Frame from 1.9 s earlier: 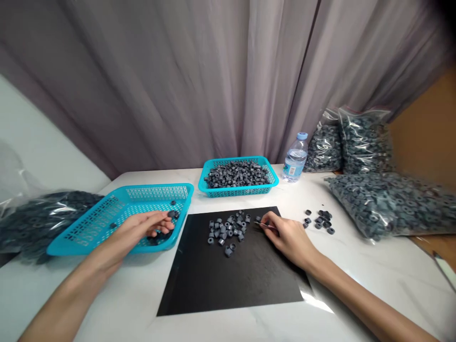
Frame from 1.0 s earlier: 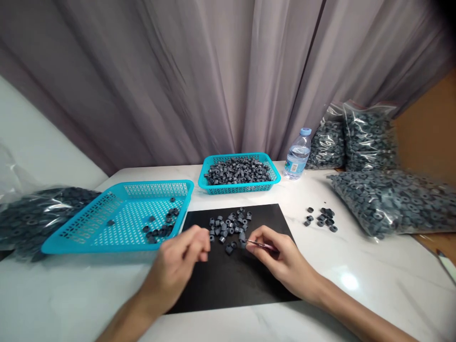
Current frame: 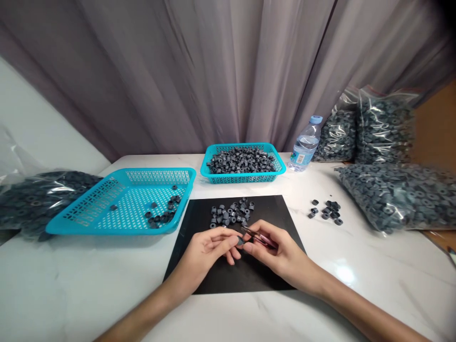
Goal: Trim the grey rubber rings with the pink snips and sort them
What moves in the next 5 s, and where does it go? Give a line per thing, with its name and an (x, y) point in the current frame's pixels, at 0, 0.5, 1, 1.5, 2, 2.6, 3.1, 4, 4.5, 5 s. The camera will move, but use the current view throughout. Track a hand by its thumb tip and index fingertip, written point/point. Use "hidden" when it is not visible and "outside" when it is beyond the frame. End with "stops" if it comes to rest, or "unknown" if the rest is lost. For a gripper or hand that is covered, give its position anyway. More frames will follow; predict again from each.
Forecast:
pink snips: (259, 238) (263, 244) (264, 243) (264, 250) (265, 250) (267, 251) (267, 245) (271, 238) (259, 239) (261, 236)
grey rubber ring: (240, 243) (244, 244) (248, 244) (245, 244) (246, 248) (245, 246) (248, 243) (247, 246) (200, 207) hidden
left hand: (240, 238)/(244, 240) (243, 246)/(250, 242) (248, 245)/(253, 259) (243, 241)/(257, 253) (244, 240)/(249, 266) (246, 242)/(249, 257) (246, 242)/(247, 243) (247, 241)/(251, 259) (192, 208)/(193, 214) (216, 230)/(213, 239)
right hand: (245, 248)/(249, 244) (246, 253)/(248, 247) (247, 255)/(250, 245) (248, 255)/(242, 245) (249, 253)/(245, 249) (249, 256)/(247, 247) (249, 250)/(251, 249) (253, 242)/(255, 249) (247, 250)/(244, 244) (247, 246)/(253, 250)

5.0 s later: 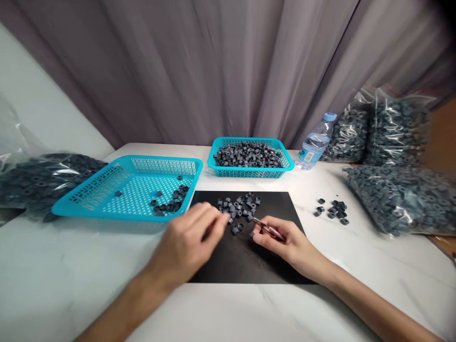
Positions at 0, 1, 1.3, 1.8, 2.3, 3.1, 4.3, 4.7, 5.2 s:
pink snips: (268, 229) (273, 226) (273, 225) (273, 228) (275, 226) (275, 227) (306, 200) (316, 199) (266, 241)
grey rubber ring: (252, 234) (253, 234) (256, 232) (256, 237) (256, 235) (255, 236) (297, 201) (307, 202) (311, 204)
left hand: (224, 220)/(221, 229) (255, 233)/(251, 240) (254, 234)/(253, 240) (255, 235)/(253, 241) (256, 240)/(256, 236) (253, 233)/(257, 252) (239, 233)/(232, 227) (235, 233)/(233, 230) (236, 234)/(233, 225)
right hand: (255, 237)/(259, 242) (257, 236)/(258, 239) (258, 232)/(261, 240) (259, 234)/(263, 242) (261, 232)/(265, 237) (259, 242)/(254, 236) (297, 202)/(299, 201) (311, 203)/(316, 199) (270, 240)/(264, 235)

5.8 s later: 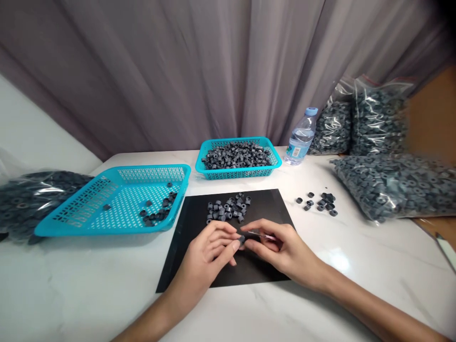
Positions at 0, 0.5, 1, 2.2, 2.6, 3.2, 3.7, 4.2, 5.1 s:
pink snips: (259, 237) (261, 237) (261, 228) (265, 221) stops
grey rubber ring: (242, 239) (242, 242) (236, 250) (238, 247) stops
left hand: (239, 241)/(234, 237) (245, 247)/(240, 242) (240, 253)/(242, 251) (238, 253)/(244, 245) (241, 256)/(245, 247) (246, 260)/(249, 241) (286, 305)/(287, 250) (290, 311)/(289, 257) (243, 251)/(247, 242)
right hand: (250, 244)/(244, 238) (249, 242)/(248, 243) (252, 230)/(252, 244) (263, 223)/(264, 220) (264, 224)/(264, 220) (261, 223)/(263, 221) stops

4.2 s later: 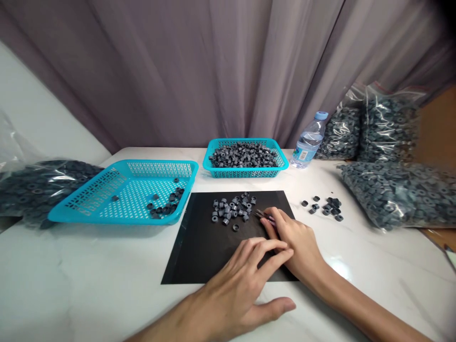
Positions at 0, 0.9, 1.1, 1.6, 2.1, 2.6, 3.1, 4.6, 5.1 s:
pink snips: (266, 217) (267, 218) (266, 217) (266, 217) (264, 230) (268, 227) (264, 231) (262, 234) (262, 236)
grey rubber ring: (245, 244) (245, 244) (245, 244) (246, 237) (249, 233) (247, 235) stops
left hand: (293, 309)/(294, 256) (248, 247)/(252, 239) (243, 247)/(246, 238) (246, 241)/(248, 238) (250, 236)/(256, 231) (253, 243)/(257, 231) (250, 239)/(259, 229) stops
right hand: (265, 219)/(267, 220) (266, 220)/(266, 220) (265, 220)/(266, 220) (265, 222)/(263, 216) (261, 235)/(252, 227) (263, 232)/(255, 224) (265, 238)/(256, 222) stops

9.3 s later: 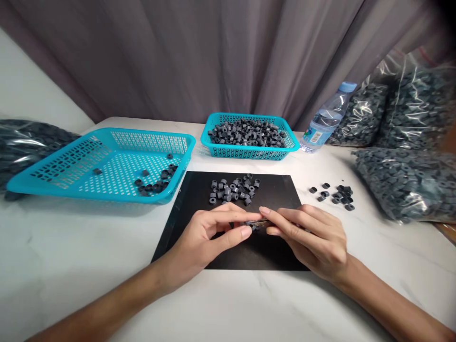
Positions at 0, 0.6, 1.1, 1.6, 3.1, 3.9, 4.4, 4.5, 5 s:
pink snips: (266, 224) (267, 224) (267, 224) (267, 225) (272, 219) (270, 216) (278, 212) (283, 205) (290, 200)
grey rubber ring: (250, 226) (251, 227) (250, 226) (251, 227) (253, 227) (251, 227) (257, 233) (256, 235) (252, 236)
left hand: (252, 228)/(266, 212) (253, 230)/(267, 214) (250, 230)/(265, 213) (252, 231)/(268, 214) (252, 232)/(267, 216) (253, 232)/(266, 220) (255, 239)/(266, 235) (254, 239)/(267, 234) (259, 246)/(266, 234)
right hand: (275, 226)/(264, 210) (276, 224)/(263, 211) (276, 226)/(265, 209) (277, 226)/(265, 211) (281, 221)/(269, 207) (276, 221)/(270, 200) (262, 219)/(263, 210) (272, 208)/(271, 208) (279, 199)/(276, 203)

